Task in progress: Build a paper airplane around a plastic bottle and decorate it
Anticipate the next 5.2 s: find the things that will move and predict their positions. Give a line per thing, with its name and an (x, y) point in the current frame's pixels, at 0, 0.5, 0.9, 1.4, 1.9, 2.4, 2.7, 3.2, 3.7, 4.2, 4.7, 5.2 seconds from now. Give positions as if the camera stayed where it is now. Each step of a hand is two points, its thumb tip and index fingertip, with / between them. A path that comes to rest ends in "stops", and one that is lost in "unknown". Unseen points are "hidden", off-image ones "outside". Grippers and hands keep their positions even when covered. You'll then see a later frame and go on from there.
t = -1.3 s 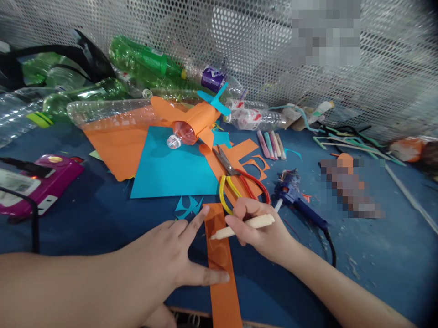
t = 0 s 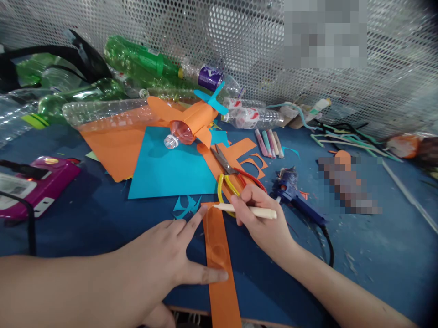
orange paper strip: (220, 267) (220, 267) (221, 268) (221, 267) (220, 267) (220, 268) (209, 280) (201, 303) (218, 223) (237, 263) (221, 265) (210, 267)
cream marker pen: (245, 210) (254, 207) (251, 209) (253, 214) (252, 221) (250, 225) (263, 198) (263, 198) (277, 181) (246, 202) (258, 201) (244, 226)
left hand: outside/(227, 276) outside/(227, 273) outside/(227, 274) outside/(226, 273) outside/(228, 275) outside/(225, 275) outside/(220, 270) (196, 313)/(207, 273) (215, 213)/(206, 223) (212, 261)/(221, 249) outside/(220, 268) outside/(216, 268)
right hand: (232, 196)/(247, 213) (242, 190)/(254, 208) (239, 193)/(252, 210) (240, 199)/(257, 212) (236, 209)/(256, 219) (232, 208)/(253, 220) (262, 176)/(255, 196) (263, 175)/(254, 196) (292, 171)/(264, 177) (232, 201)/(223, 197) (249, 190)/(232, 192) (230, 213)/(248, 222)

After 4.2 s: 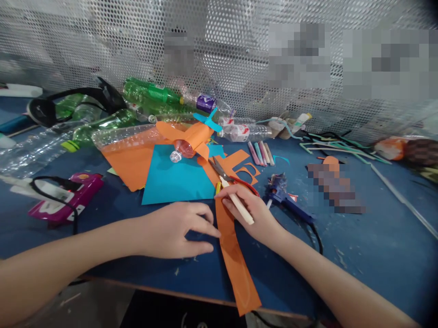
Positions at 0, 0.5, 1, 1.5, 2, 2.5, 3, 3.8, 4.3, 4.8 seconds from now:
orange paper strip: (231, 250) (220, 255) (212, 259) stops
cream marker pen: (237, 201) (245, 199) (237, 220) (232, 229) (230, 229) (229, 222) (228, 215) (233, 213) (237, 214) (239, 219)
left hand: (212, 248)/(219, 241) (177, 310)/(219, 257) (165, 324)/(217, 261) outside/(215, 261) (165, 321)/(216, 260) (163, 319)/(219, 260) (164, 317)/(217, 259) (166, 315)/(220, 260) (164, 313)/(218, 259) (164, 312)/(219, 261)
right hand: (226, 201)/(219, 199) (237, 191)/(225, 194) (225, 211)/(240, 218) (218, 223)/(234, 230) (215, 222)/(231, 229) (216, 217)/(229, 224) (215, 211)/(226, 217) (223, 206)/(235, 213) (227, 205)/(238, 214) (228, 211)/(242, 217)

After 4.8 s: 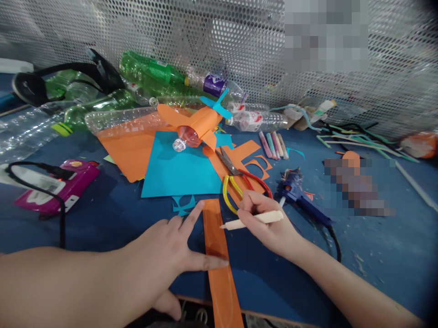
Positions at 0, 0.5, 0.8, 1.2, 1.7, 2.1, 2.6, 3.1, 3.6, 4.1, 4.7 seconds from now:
orange paper strip: (219, 261) (219, 262) (219, 262) (228, 250) (236, 257) (236, 257) (236, 257) (236, 257) (235, 258) (235, 255) (243, 157)
cream marker pen: (252, 220) (252, 230) (259, 220) (279, 200) (290, 200) (295, 215) (273, 219) (260, 219) (293, 152) (294, 147) (294, 147)
scissors with red and yellow handles: (239, 178) (239, 178) (239, 178) (239, 178) (239, 178) (239, 178) (239, 178) (239, 178) (239, 178) (239, 180) (276, 156)
left hand: (165, 313)/(225, 263) (165, 318)/(222, 263) outside/(221, 258) (211, 320)/(234, 245) (216, 215)/(225, 211) (216, 199)/(224, 182) (221, 212)/(228, 188) (218, 215)/(225, 200) (225, 211)/(228, 202) (223, 242)/(233, 231) (238, 159)/(230, 156)
right hand: (238, 210)/(255, 219) (237, 221)/(254, 226) (241, 205)/(258, 216) (262, 179)/(263, 193) (266, 177)/(268, 187) (265, 181)/(271, 201) (246, 195)/(256, 206) (248, 189)/(246, 206) (274, 167)/(272, 154) (240, 197)/(253, 193) (267, 179)/(259, 173)

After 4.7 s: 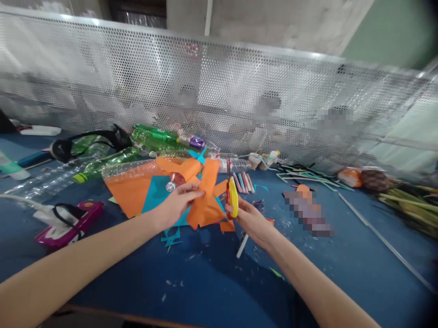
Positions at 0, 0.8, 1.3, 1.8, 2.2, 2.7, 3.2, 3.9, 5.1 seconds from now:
orange paper strip: (205, 192) (210, 193) (210, 196) (209, 195) (209, 196) (210, 197) (209, 197) (208, 197) (213, 201)
scissors with red and yellow handles: (231, 191) (232, 221) (231, 221) (229, 220) (229, 219) (230, 218) (230, 218) (230, 217) (234, 218)
left hand: (207, 194)/(203, 193) (214, 186)/(212, 189) (213, 190)/(212, 192) (212, 189)/(211, 191) (212, 189)/(210, 192) (212, 189)/(211, 192) (212, 189)/(211, 192) (211, 189)/(211, 192) (216, 194)/(217, 196)
right hand: (227, 207)/(225, 204) (222, 224)/(224, 229) (221, 224)/(223, 229) (219, 223)/(222, 229) (221, 223)/(224, 231) (221, 222)/(227, 232) (221, 221)/(229, 232) (222, 221)/(229, 233) (227, 214)/(232, 238)

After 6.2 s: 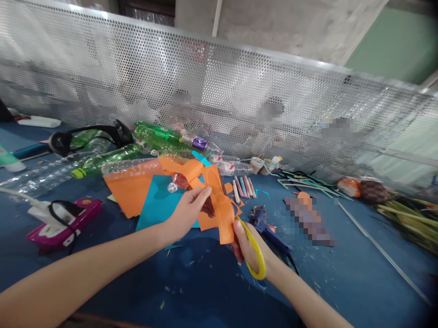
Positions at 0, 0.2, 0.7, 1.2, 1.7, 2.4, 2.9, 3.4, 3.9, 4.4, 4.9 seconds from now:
orange paper strip: (221, 204) (222, 204) (217, 209) (218, 208) (220, 220) (222, 222) (221, 219) (223, 221) (222, 222) (217, 225) (209, 224)
left hand: (214, 189)/(215, 205) (215, 190)/(215, 206) (214, 186)/(214, 194) (217, 188)/(213, 194) (221, 193)/(220, 198) (222, 195)/(221, 200) (222, 195)/(221, 198) (221, 195)/(221, 199) (219, 194)/(220, 198) (213, 185)/(215, 195) (210, 184)/(212, 194)
right hand: (229, 219)/(233, 243) (228, 219)/(234, 243) (228, 218)/(234, 245) (231, 227)/(225, 250) (231, 231)/(216, 234) (228, 222)/(228, 239) (226, 222)/(225, 239) (225, 223)/(224, 236) (227, 222)/(227, 237) (226, 226)/(232, 245) (224, 227)/(234, 244)

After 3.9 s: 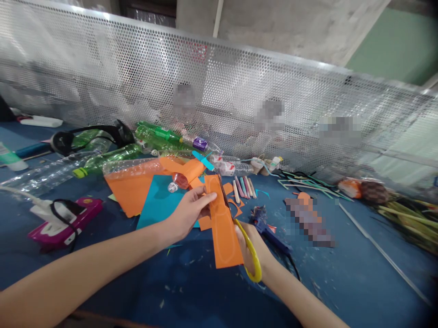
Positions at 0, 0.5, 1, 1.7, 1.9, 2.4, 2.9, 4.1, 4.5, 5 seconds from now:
orange paper strip: (222, 221) (217, 225) (209, 223) (210, 225) (212, 227) (218, 231) (215, 236) (194, 224) (188, 212) (206, 189)
left hand: (220, 194)/(220, 198) (213, 185)/(215, 195) (211, 184)/(212, 194) (211, 185)/(211, 196) (213, 187)/(213, 198) (216, 189)/(218, 199) (217, 190)/(219, 199) (212, 186)/(212, 198) (211, 186)/(209, 195) (223, 207)/(208, 220)
right hand: (227, 222)/(226, 237) (226, 225)/(232, 245) (223, 227)/(234, 244) (224, 228)/(230, 245) (227, 230)/(229, 250) (231, 231)/(230, 244) (232, 231)/(233, 248) (228, 225)/(236, 240) (230, 220)/(238, 238) (230, 219)/(237, 238)

